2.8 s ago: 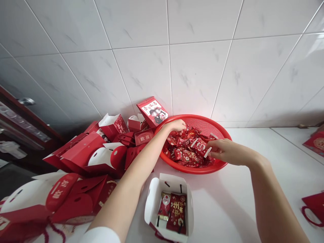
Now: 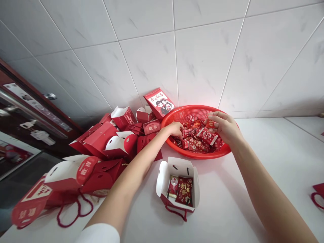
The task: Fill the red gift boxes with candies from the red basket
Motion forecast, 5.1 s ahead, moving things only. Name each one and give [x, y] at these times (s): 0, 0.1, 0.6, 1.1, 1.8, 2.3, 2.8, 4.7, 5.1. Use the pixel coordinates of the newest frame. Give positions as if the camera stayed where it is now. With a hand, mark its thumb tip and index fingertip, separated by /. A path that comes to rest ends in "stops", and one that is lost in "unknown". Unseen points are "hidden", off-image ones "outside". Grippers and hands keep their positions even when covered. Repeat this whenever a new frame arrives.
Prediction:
red candy packet with white ends: [207, 136] [207, 136] [207, 136] [207, 136] [207, 136] [207, 136] [203, 131] hidden [183, 118]
red candy packet with gold flowers: hidden hidden hidden [185, 129] [194, 128] [193, 128] hidden hidden hidden
left hand: [181, 140]/[183, 137] [181, 140]/[183, 138] [179, 140]/[185, 139] [187, 122]/[186, 121] [194, 126]/[192, 121] [185, 127]/[182, 132] [185, 130]/[187, 126] unknown
right hand: [205, 116]/[208, 117] [205, 117]/[207, 117] [204, 119]/[205, 118] [204, 118]/[207, 118] [194, 132]/[199, 132] [204, 123]/[212, 128] [206, 132]/[209, 133] [221, 119]/[220, 117] [220, 118]/[220, 118]

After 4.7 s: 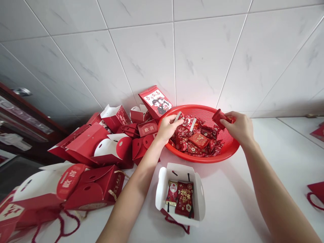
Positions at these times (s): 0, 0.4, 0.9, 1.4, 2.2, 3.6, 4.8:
red candy packet with white ends: hidden [184, 120] [183, 121] [188, 121] [194, 128] [206, 123] [223, 114]
dark red candy packet: [220, 119] [219, 118] [214, 126] [217, 135] stops
right hand: [222, 120]/[220, 118] [220, 119]/[219, 118] [215, 125]/[214, 124] [200, 119]/[201, 123] [193, 129]/[201, 134] [205, 122]/[215, 127] [220, 111]/[220, 116]

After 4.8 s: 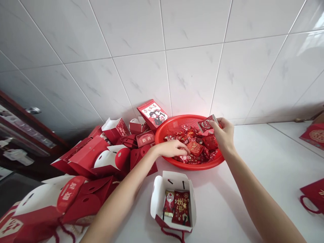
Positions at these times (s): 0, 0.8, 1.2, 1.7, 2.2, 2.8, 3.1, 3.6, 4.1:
red candy packet with white ends: [207, 124] [195, 143] [192, 151] stops
red candy packet with white floral pattern: hidden [175, 143] [182, 140] [182, 138] [181, 136] [183, 139] [181, 140] [176, 149] hidden
left hand: [187, 152]/[190, 154] [180, 131]/[181, 134] [183, 132]/[183, 136] [182, 136]/[180, 133] [176, 126]/[181, 135] [184, 141]/[184, 134] [183, 140]/[183, 136] [181, 146]/[179, 140] unknown
right hand: [210, 121]/[211, 125] [192, 139]/[198, 143] [189, 132]/[190, 138] [184, 140]/[194, 143] [187, 138]/[190, 140] [180, 142]/[190, 148] [181, 141]/[186, 146] [186, 142]/[181, 133] [181, 149]/[179, 140]

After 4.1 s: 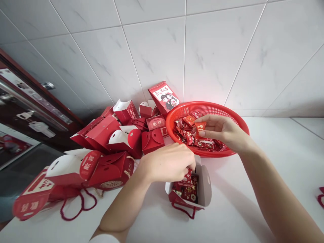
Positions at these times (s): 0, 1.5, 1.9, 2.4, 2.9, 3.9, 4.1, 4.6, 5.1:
red gift box with cord handles and white lining: [188, 186] [188, 186] [188, 186] [188, 186] [188, 186] [181, 205] [181, 205] [184, 202] [184, 200]
small orange-red candy: [200, 126] [200, 150] [190, 186] [191, 191] [191, 196] hidden hidden hidden hidden
right hand: [197, 133]/[194, 124] [200, 149]/[189, 125] [199, 147]/[189, 139] [197, 168]/[185, 162] [198, 175]/[186, 165] [202, 200]/[198, 173] [199, 200]/[198, 176] [208, 196]/[205, 174] [208, 193]/[203, 171]

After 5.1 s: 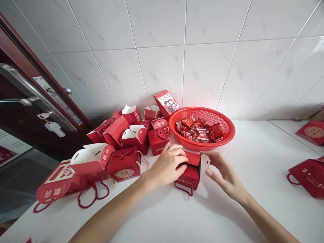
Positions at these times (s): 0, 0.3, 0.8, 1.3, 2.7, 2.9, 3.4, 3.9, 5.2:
red gift box with cord handles and white lining: [189, 171] [191, 171] [192, 169] [196, 170] [221, 170] [260, 170] [312, 179] [297, 178] [297, 178]
left hand: [185, 164]/[188, 165] [184, 164]/[194, 161] [188, 152]/[189, 144] [190, 160]/[191, 149] [200, 173]/[198, 162] [200, 177]/[199, 169] [199, 180]/[202, 174] [199, 183]/[202, 176] [157, 104]/[150, 97]
right hand: [206, 168]/[202, 154] [200, 175]/[197, 152] [203, 172]/[202, 153] [207, 169]/[204, 156] [213, 174]/[220, 154] [247, 169]/[258, 153] [305, 176]/[322, 167] unknown

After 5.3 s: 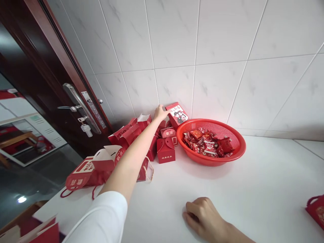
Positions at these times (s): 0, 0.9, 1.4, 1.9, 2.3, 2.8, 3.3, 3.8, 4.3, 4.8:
red gift box with cartoon wedding couple: [177, 115] [201, 152] [191, 165] [195, 178] [197, 169] [203, 173] [205, 176] [204, 182] [202, 180] [203, 191]
left hand: [170, 112]/[165, 106] [183, 118]/[176, 130] [184, 135]/[185, 131] [192, 149]/[197, 153] [189, 152]/[196, 162] [194, 163]/[199, 168] [185, 166]/[204, 164] [182, 173]/[204, 171] [185, 170]/[206, 166] [188, 176]/[206, 178]
right hand: [187, 212]/[195, 220] [217, 168]/[221, 163] [226, 167]/[220, 160] [210, 168]/[207, 159] [211, 179]/[201, 180] [211, 187]/[206, 194] [216, 195]/[212, 199] [217, 202]/[215, 207] [214, 191]/[221, 206] [215, 200]/[217, 215]

